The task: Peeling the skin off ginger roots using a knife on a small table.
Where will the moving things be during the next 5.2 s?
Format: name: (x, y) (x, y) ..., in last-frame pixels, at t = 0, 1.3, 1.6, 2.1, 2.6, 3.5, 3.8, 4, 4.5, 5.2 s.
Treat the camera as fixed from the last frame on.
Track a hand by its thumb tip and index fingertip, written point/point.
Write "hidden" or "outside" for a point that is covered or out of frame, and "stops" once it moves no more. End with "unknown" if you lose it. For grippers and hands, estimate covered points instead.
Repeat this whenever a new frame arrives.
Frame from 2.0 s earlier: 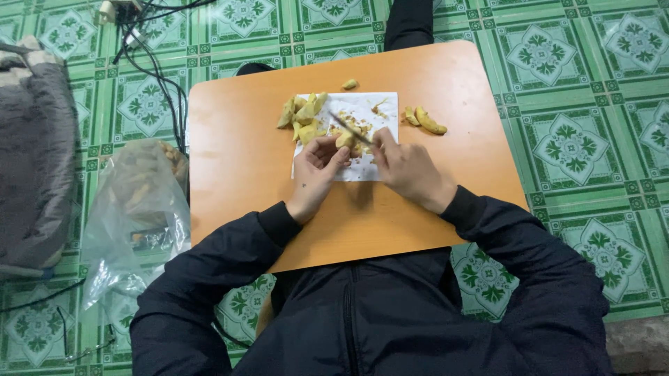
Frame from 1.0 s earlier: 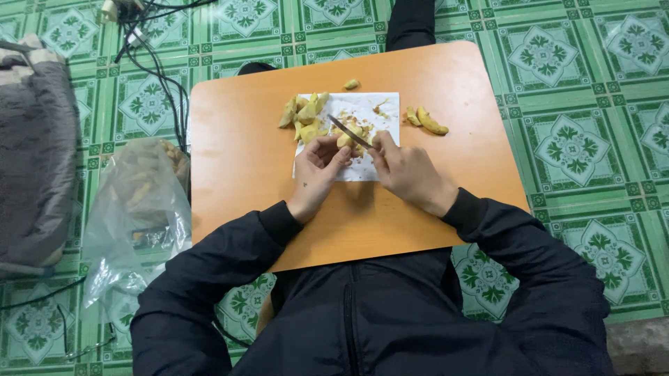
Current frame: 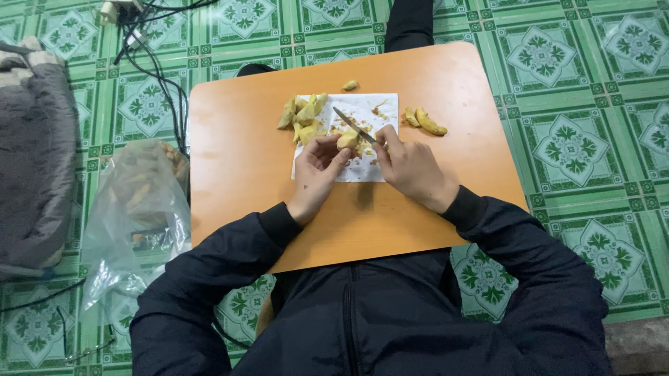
left hand: (348, 150)/(341, 136) (347, 149)/(342, 137) (348, 147)/(343, 136) (348, 150)/(342, 140) (346, 149)/(342, 140) (344, 148)/(341, 141) (345, 147)/(341, 140) (340, 144)/(338, 137) (331, 139)/(333, 133) (336, 142)/(333, 134)
right hand: (377, 148)/(382, 145) (377, 149)/(380, 144) (378, 147)/(382, 143) (373, 151)/(379, 148) (377, 147)/(381, 143) (377, 146)/(382, 142) (381, 143)/(386, 138) (378, 144)/(384, 139) (372, 148)/(375, 138) (372, 149)/(383, 99)

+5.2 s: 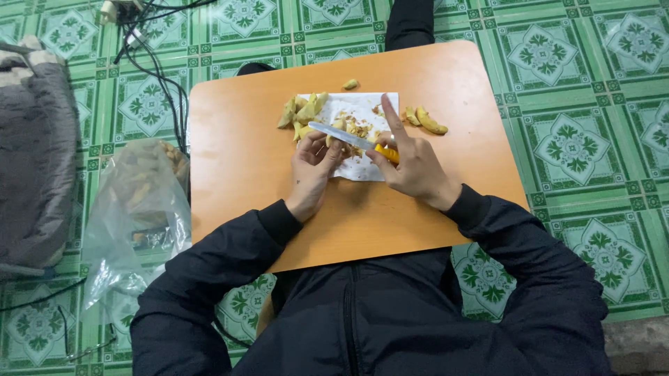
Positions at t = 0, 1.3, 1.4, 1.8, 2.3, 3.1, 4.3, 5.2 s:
small knife with yellow handle: (364, 144) (366, 147) (366, 147) (378, 135) (368, 147) (370, 141) (367, 146) (365, 145)
partly peeled ginger piece: (334, 140) (335, 142) (335, 142) (345, 142) (337, 142) (351, 145) (343, 146) (344, 150)
left hand: (336, 142)/(333, 133) (340, 146)/(334, 140) (340, 145)/(335, 140) (350, 153)/(343, 138) (340, 146)/(336, 136) (354, 159)/(350, 142) (347, 158)/(344, 142) (350, 161)/(341, 147)
right hand: (371, 149)/(382, 98) (372, 154)/(373, 106) (372, 153)/(374, 106) (383, 141)/(388, 96) (366, 154)/(369, 102) (380, 153)/(366, 121) (375, 158)/(360, 132) (374, 155)/(360, 131)

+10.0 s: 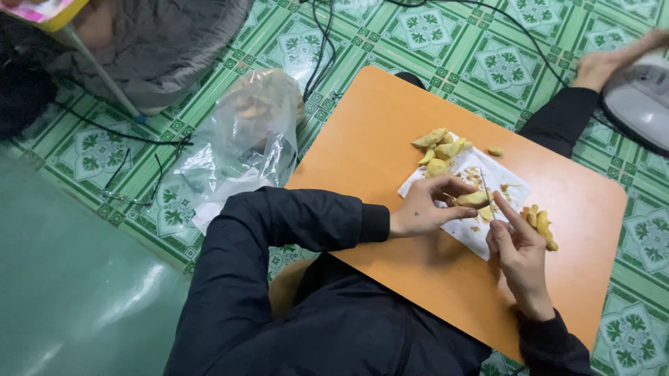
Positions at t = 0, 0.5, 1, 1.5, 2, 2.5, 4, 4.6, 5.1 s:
small knife with yellow handle: (491, 210) (493, 208) (493, 206) (498, 208) (503, 211) (509, 208) (508, 213) (501, 213) (499, 205)
right hand: (495, 227)/(496, 195) (496, 227)/(497, 194) (497, 225)/(496, 196) (501, 226)/(500, 198) (506, 225)/(502, 203) (512, 220)/(507, 195) (514, 215)/(502, 198) (511, 214)/(504, 194) (508, 214)/(505, 188)

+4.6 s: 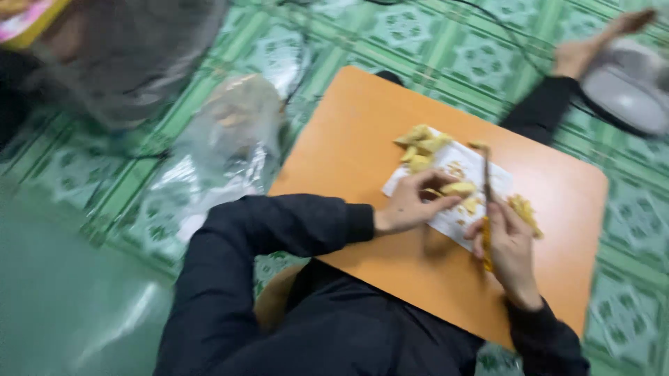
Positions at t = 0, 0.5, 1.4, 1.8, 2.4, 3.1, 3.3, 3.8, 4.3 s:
small knife with yellow handle: (487, 207) (484, 198) (502, 208) (486, 210) (472, 209) (479, 208) stops
left hand: (458, 200)/(455, 180) (459, 202)/(456, 180) (461, 201)/(460, 183) (451, 185)/(459, 178) (442, 179)/(458, 186) (440, 178)/(456, 189) (454, 177)/(466, 190) (434, 178)/(450, 182) (434, 175)/(448, 182)
right hand: (496, 207)/(488, 187) (493, 207)/(489, 182) (517, 205)/(487, 185) (495, 212)/(484, 185) (474, 220)/(477, 189) (481, 217)/(489, 182) (475, 219)/(486, 182) (483, 215)/(493, 178) (481, 217)/(492, 180)

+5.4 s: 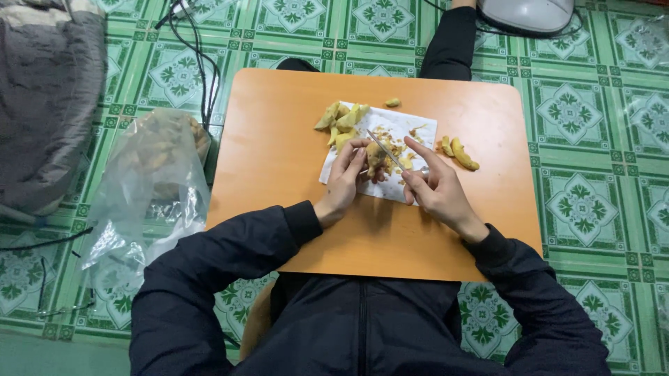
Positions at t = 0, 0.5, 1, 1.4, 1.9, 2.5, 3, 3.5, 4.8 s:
small knife with yellow handle: (399, 165) (400, 165) (412, 163) (410, 162) (401, 165) (404, 155) (398, 162) (412, 153) (406, 157)
left hand: (362, 148)/(372, 142) (367, 151)/(373, 141) (385, 159)/(379, 135) (390, 166)/(385, 143) (390, 163)/(383, 142) (385, 166)/(377, 143) (380, 170)/(376, 149) (385, 175)/(379, 154) (383, 175)/(376, 153)
right hand: (406, 173)/(404, 136) (406, 173)/(405, 135) (415, 166)/(415, 127) (414, 164)/(413, 130) (408, 172)/(405, 137) (413, 167)/(404, 135) (406, 173)/(398, 141) (417, 162)/(410, 138) (413, 165)/(403, 142)

